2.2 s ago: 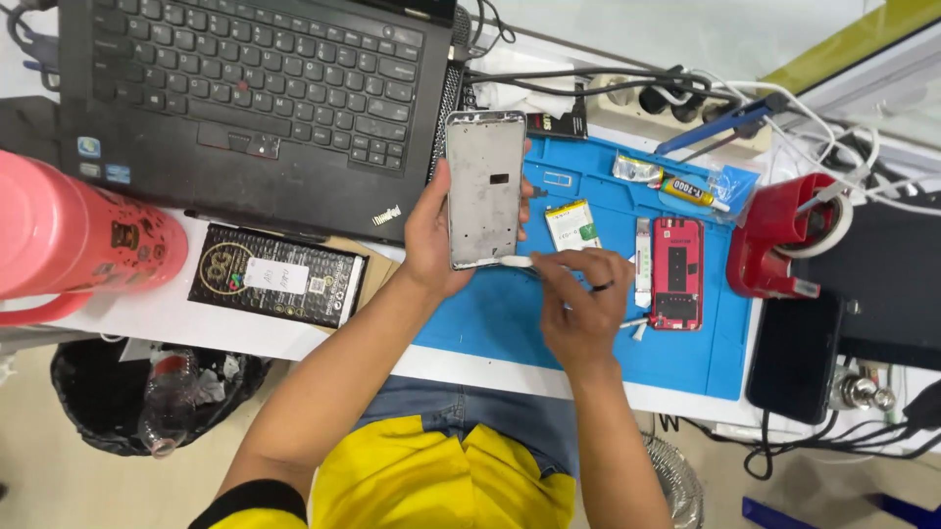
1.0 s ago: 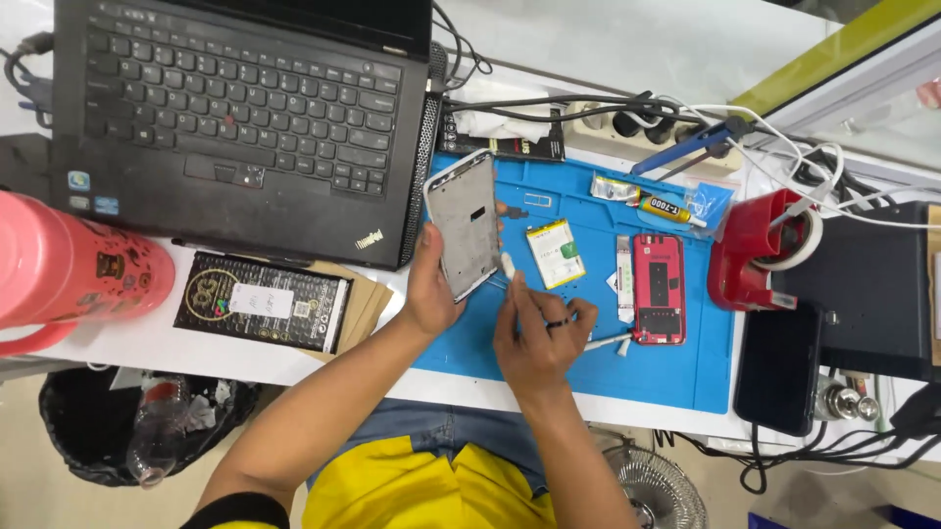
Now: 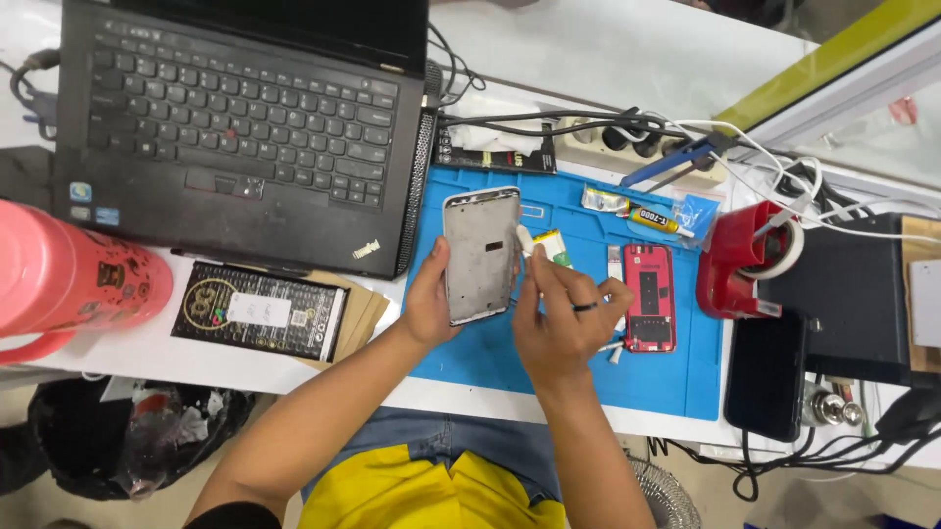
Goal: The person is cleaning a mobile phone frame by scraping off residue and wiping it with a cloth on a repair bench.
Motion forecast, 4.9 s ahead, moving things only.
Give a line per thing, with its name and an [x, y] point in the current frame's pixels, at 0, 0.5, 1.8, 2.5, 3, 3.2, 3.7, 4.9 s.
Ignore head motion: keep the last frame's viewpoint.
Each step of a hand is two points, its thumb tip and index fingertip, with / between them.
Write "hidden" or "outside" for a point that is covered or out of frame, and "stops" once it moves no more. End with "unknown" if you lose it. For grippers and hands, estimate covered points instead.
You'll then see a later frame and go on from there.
silver phone frame: [481, 254] [491, 279] [502, 291] [504, 295] stops
small white cleaning brush: [529, 250] [569, 245] [583, 252] [555, 267] [552, 277] [553, 279] [569, 277] [592, 287]
left hand: [447, 245]/[504, 221] [452, 245]/[533, 255] [459, 265]/[539, 278] [467, 276]/[537, 288] [477, 276]/[542, 291] [473, 273]/[546, 288] [467, 275]/[544, 291] [484, 272]/[515, 320]
right hand: [542, 258]/[534, 246] [591, 237]/[570, 243] [606, 245]/[575, 256] [596, 257]/[562, 269] [594, 269]/[562, 276] [592, 269]/[562, 277] [596, 271]/[566, 279] [614, 281]/[586, 283]

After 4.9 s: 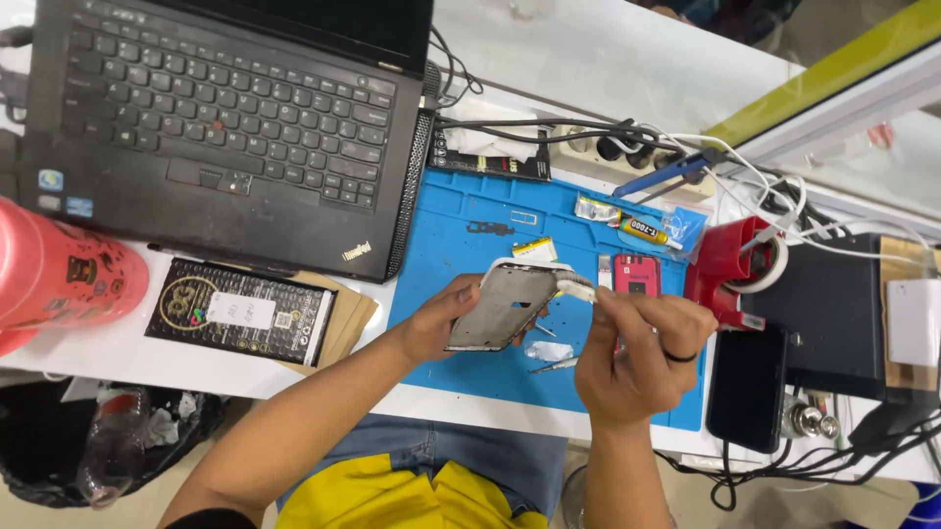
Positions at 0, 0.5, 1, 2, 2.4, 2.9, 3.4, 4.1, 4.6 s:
silver phone frame: [503, 307] [498, 305] [510, 274] [506, 268] [506, 270] [506, 281] [506, 289] [509, 293] [509, 301]
small white cleaning brush: [591, 295] [568, 284] [564, 239] [569, 234] [594, 243] [558, 244] [542, 242] [591, 238] [585, 240]
left hand: [483, 277]/[513, 326] [476, 278]/[522, 320] [482, 240]/[545, 256] [482, 235]/[537, 260] [478, 237]/[537, 262] [479, 248]/[540, 270] [479, 253]/[541, 279] [483, 258]/[544, 285] [484, 262]/[542, 291]
right hand: [613, 289]/[586, 290] [595, 282]/[564, 287] [582, 237]/[563, 232] [578, 233]/[566, 229] [602, 244]/[592, 238] [577, 234]/[559, 238] [564, 230]/[535, 245] [608, 233]/[588, 235] [599, 232]/[587, 230]

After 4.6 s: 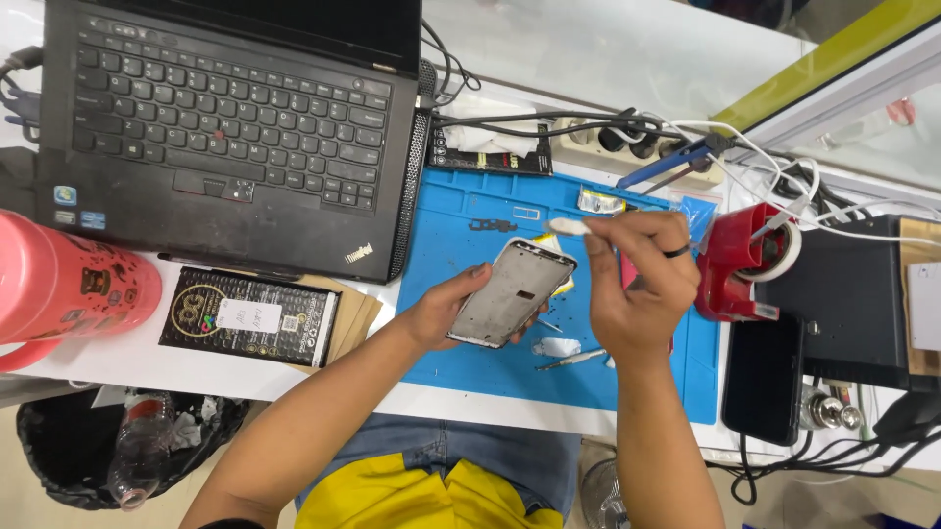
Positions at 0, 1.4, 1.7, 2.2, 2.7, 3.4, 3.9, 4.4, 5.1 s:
silver phone frame: [510, 292] [498, 250] [495, 235] [496, 235] [464, 219] [461, 215] [461, 220] [480, 232] [477, 234]
small white cleaning brush: [584, 229] [486, 281] [492, 275] [493, 264] [465, 282] [481, 300] [470, 307] [473, 288] [591, 257]
left hand: [484, 254]/[545, 282] [470, 245]/[522, 231] [478, 244]/[514, 209] [467, 225]/[509, 198] [437, 207]/[488, 190] [413, 188]/[492, 179] [411, 188]/[491, 177] [439, 205]/[516, 200] [436, 196]/[515, 216]
right hand: [598, 221]/[586, 218] [499, 285]/[494, 273] [499, 284]/[498, 272] [493, 282]/[491, 271] [473, 290]/[468, 283] [488, 308]/[475, 308] [491, 311]/[477, 306] [506, 284]/[492, 284] [592, 268]/[585, 262]

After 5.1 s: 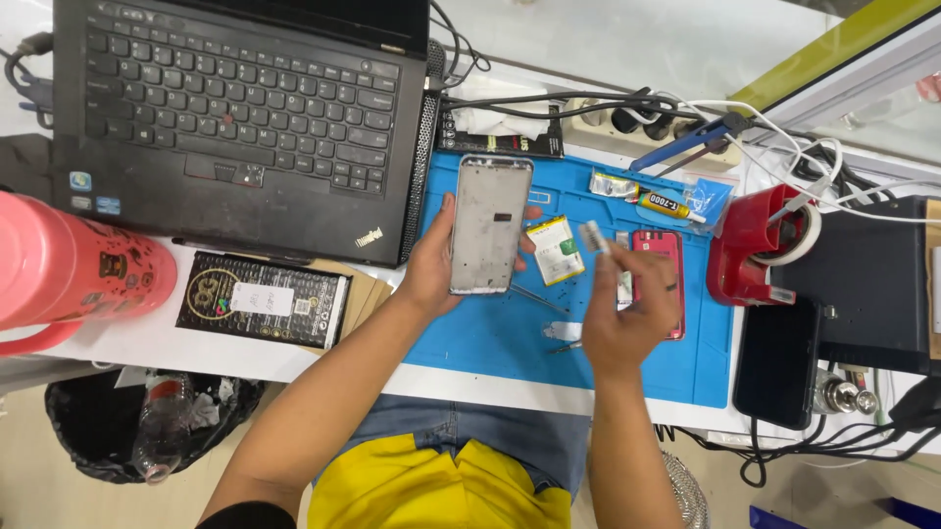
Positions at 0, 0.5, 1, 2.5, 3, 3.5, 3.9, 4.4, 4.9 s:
silver phone frame: [488, 225] [476, 217] [432, 191] [454, 201] [456, 199] [455, 203] [461, 209] [463, 207] [471, 212]
small white cleaning brush: [603, 247] [599, 279] [599, 266] stops
left hand: [447, 187]/[527, 206] [437, 184]/[515, 190] [381, 181]/[464, 159] [410, 182]/[487, 170] [413, 183]/[488, 169] [410, 185]/[488, 170] [410, 186]/[492, 179] [415, 186]/[496, 180] [424, 186]/[510, 189]
right hand: [604, 258]/[597, 253] [621, 300]/[613, 294] [675, 380]/[675, 369] [799, 377]/[833, 367] [606, 444]/[605, 441] [527, 437]/[557, 410] [523, 421]/[548, 387] [524, 410]/[552, 379] [529, 406]/[550, 378]

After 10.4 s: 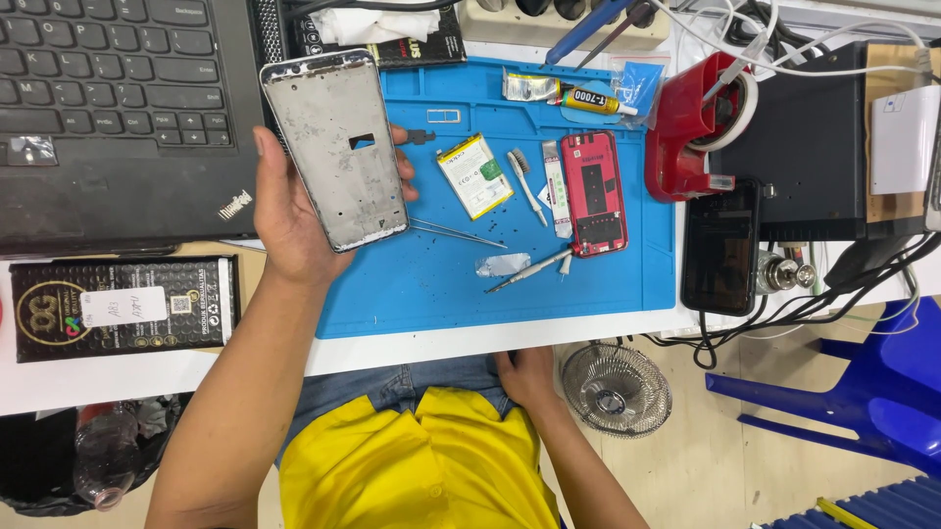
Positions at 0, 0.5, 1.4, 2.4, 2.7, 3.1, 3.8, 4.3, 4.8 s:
silver phone frame: [335, 150] [344, 154] [435, 242] [361, 167] [314, 145] [276, 129] stops
white tissue cloth: [375, 23] [375, 23] [375, 23] [375, 23] [375, 23] [375, 23] [331, 11] outside outside
left hand: [254, 133]/[377, 109] [281, 136]/[385, 103] [388, 233]/[461, 174] [301, 141]/[360, 79] [248, 123]/[302, 61] [190, 114]/[273, 56] [196, 105]/[304, 69] stops
right hand: [489, 338]/[499, 317] [492, 396]/[500, 363] [507, 244]/[523, 185] [605, 191]/[586, 179] [562, 160]/[552, 151] [427, 69]/[417, 56] [349, 5]/[351, 5] outside outside

